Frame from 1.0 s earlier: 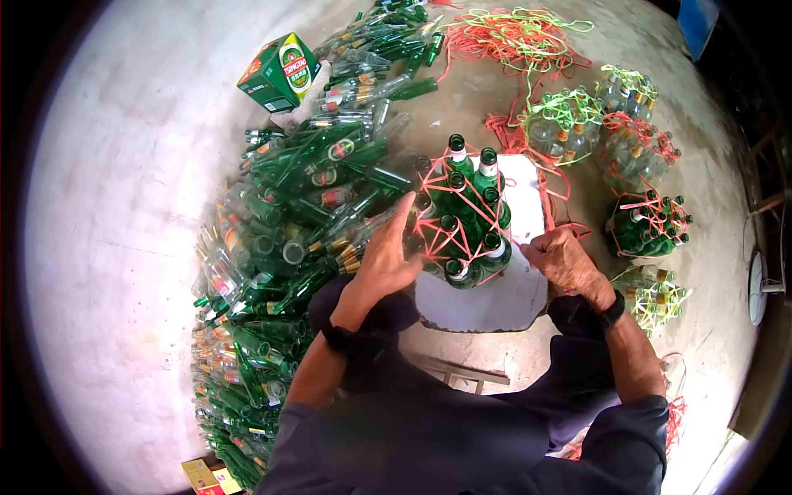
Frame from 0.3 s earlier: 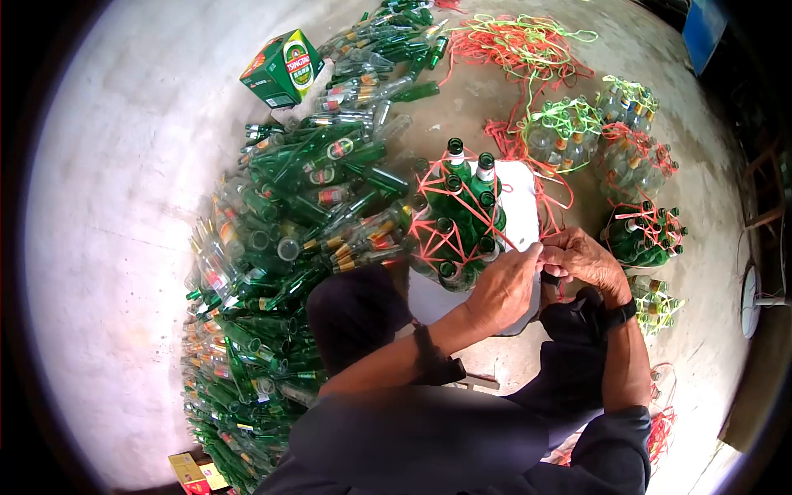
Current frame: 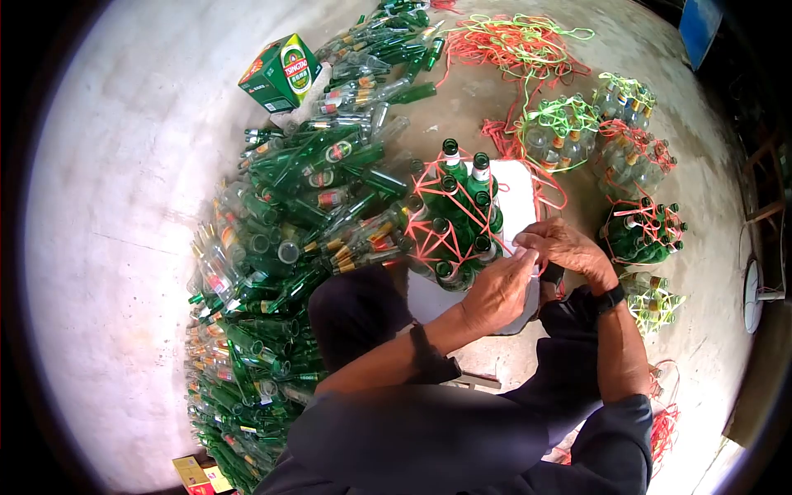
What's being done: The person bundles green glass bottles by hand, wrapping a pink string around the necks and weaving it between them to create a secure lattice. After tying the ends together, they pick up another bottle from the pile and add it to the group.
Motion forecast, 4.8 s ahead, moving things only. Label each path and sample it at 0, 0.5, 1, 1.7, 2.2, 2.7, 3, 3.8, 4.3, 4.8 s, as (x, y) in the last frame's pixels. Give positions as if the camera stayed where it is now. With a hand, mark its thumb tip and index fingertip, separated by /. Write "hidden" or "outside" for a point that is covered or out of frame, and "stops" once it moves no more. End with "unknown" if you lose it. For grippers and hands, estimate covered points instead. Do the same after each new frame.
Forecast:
pink string: (509, 249) (504, 237) (488, 225) (487, 219) (473, 220) (477, 223) (493, 220) (512, 220) (522, 223) (510, 206)
left hand: (525, 274)/(534, 244) (476, 246)/(497, 228) (463, 189)/(478, 177) (476, 181)/(476, 178) (428, 214)/(427, 215) (421, 215)/(423, 207) (425, 220)/(434, 203) (494, 246)/(491, 232) stops
right hand: (525, 240)/(520, 243) (495, 240)/(499, 246) (496, 236)/(499, 243) (491, 226)/(496, 231) (504, 234)/(509, 238) (510, 229)/(514, 234) (517, 209)/(520, 211) (530, 215)/(548, 222) (538, 220)/(556, 228) (546, 203)/(548, 200)

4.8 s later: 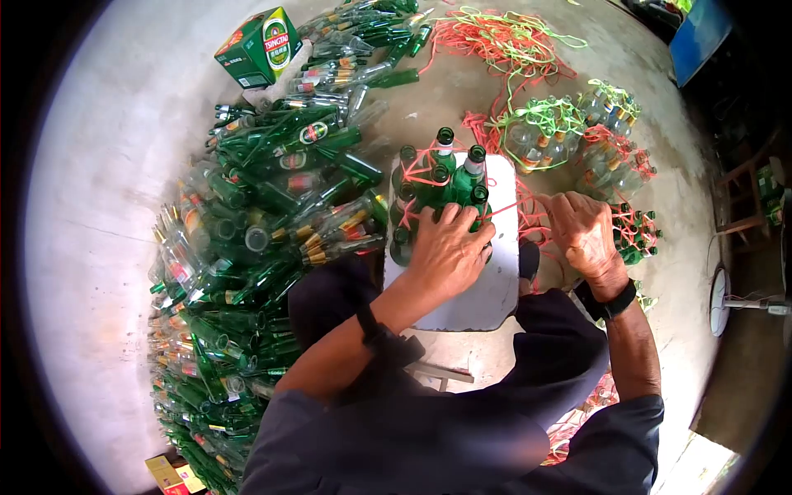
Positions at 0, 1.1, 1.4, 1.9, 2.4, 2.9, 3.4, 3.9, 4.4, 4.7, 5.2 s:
pink string: (512, 205) (479, 176) (485, 174) (485, 193) (478, 189) (474, 183) (470, 183) (462, 174) (480, 196) (486, 201) (498, 212)
left hand: (485, 247)/(487, 230) (485, 250)/(488, 227) (485, 248)/(489, 227) (487, 244)/(488, 214) (474, 204)/(473, 184) (458, 190)/(477, 166) (452, 187)/(454, 177) (426, 159)/(430, 156) (441, 180)/(439, 160) (458, 257)/(451, 208) (406, 245)/(417, 199)
right hand: (549, 205)/(552, 203) (475, 165)/(498, 173) (486, 162)/(499, 171) (478, 176)/(482, 191) (465, 182)/(476, 186) (465, 186)/(483, 189) (470, 183)/(485, 194) (471, 181)/(479, 191) (494, 195)/(502, 209) (497, 196)/(507, 210) (514, 214)/(525, 229)

